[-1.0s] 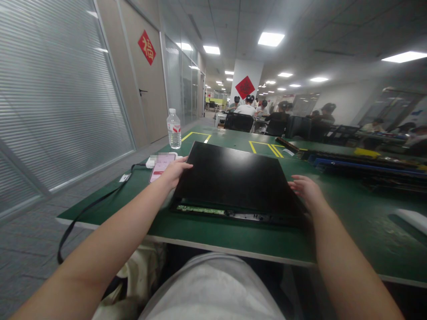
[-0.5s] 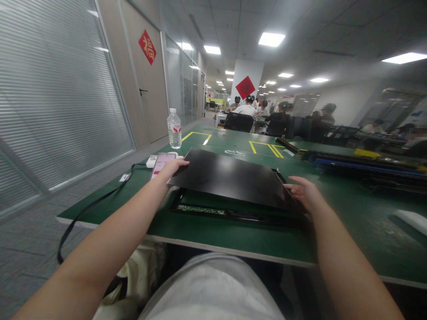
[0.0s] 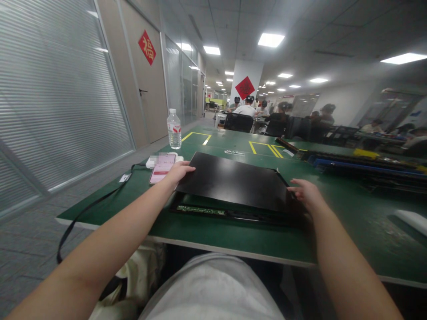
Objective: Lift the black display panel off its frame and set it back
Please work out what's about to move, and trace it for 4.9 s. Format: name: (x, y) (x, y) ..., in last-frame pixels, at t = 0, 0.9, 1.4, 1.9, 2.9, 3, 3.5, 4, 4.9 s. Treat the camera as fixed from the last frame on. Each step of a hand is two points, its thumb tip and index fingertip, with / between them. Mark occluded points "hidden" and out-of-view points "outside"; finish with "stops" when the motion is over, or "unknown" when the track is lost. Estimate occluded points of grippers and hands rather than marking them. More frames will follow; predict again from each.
left hand: (198, 170)/(194, 164) (199, 172)/(196, 165) (200, 175)/(198, 166) (200, 174)/(200, 163) (199, 173)/(203, 165) (199, 173)/(203, 166) (199, 175)/(202, 167) (200, 175)/(201, 169) (199, 182)/(198, 178)
right hand: (292, 181)/(291, 182) (290, 182)/(290, 185) (288, 185)/(287, 187) (289, 186)/(288, 187) (291, 196)/(287, 192) (292, 197)/(286, 193) stops

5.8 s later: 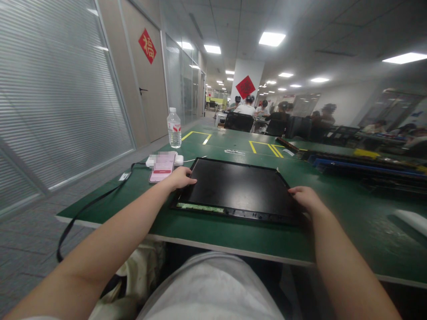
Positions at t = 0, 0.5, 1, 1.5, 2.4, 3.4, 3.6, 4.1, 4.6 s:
left hand: (198, 183)/(195, 179) (199, 184)/(198, 174) (199, 186)/(198, 174) (200, 197)/(204, 178) (189, 203)/(209, 182) (191, 180)/(194, 178) (190, 182)/(194, 179) (188, 181)/(195, 177) (186, 180)/(194, 176)

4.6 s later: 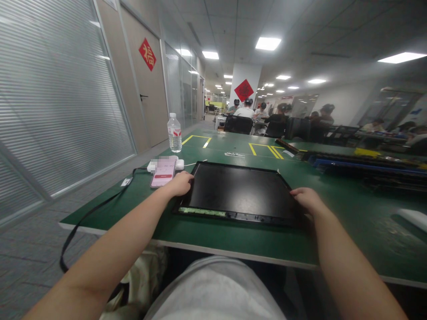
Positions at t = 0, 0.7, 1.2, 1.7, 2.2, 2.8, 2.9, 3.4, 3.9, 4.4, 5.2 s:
black display panel: (238, 188) (238, 187) (236, 184) (236, 184) (236, 185) (237, 181) (238, 178) (240, 170) (248, 176) (300, 172) (304, 178)
left hand: (187, 183)/(195, 179) (188, 186)/(198, 177) (193, 177)/(198, 165) (200, 176)/(201, 169) (202, 177)/(200, 173) (204, 173)/(201, 164) (204, 172)/(201, 162) (188, 157)/(194, 159) (198, 166)/(197, 164) (203, 173)/(205, 166) (199, 185)/(200, 177)
right hand: (295, 200)/(288, 194) (295, 199)/(288, 194) (295, 198)/(288, 194) (294, 197)/(288, 194) (293, 197)/(288, 195) (291, 191)/(290, 188) (290, 188)/(289, 188) (299, 174)/(291, 171) unknown

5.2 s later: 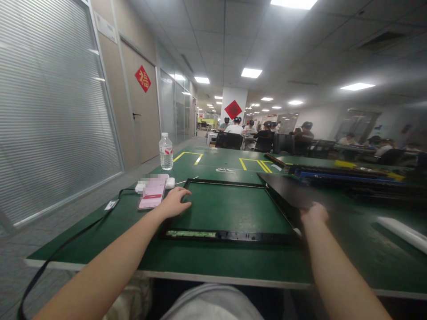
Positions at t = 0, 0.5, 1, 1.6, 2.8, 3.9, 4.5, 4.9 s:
black display panel: (291, 191) (294, 194) (292, 193) (288, 189) (236, 191) (224, 197) (225, 200) (227, 201)
left hand: (190, 204)/(191, 196) (192, 209)/(193, 202) (191, 209)/(193, 202) (191, 209)/(194, 202) (185, 184)/(187, 186) (183, 185)/(179, 182) (185, 189)/(180, 186) (187, 191)/(183, 188)

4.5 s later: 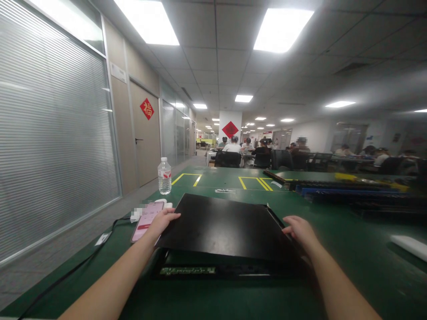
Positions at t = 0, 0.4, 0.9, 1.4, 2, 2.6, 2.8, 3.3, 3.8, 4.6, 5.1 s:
left hand: (183, 215)/(178, 212) (185, 217)/(180, 214) (186, 218)/(181, 215) (189, 219)/(182, 217) (189, 218)/(182, 216) (189, 217)/(184, 214) (190, 217)/(184, 214) (191, 217)/(184, 215) (191, 219)/(186, 216) stops

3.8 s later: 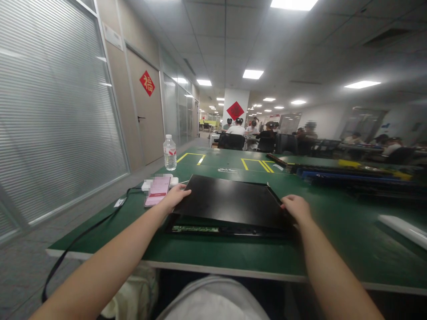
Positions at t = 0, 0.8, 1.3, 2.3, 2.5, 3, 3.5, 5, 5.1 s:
right hand: (284, 202)/(281, 203) (284, 201)/(282, 202) (285, 200)/(283, 201) (286, 211)/(279, 206) stops

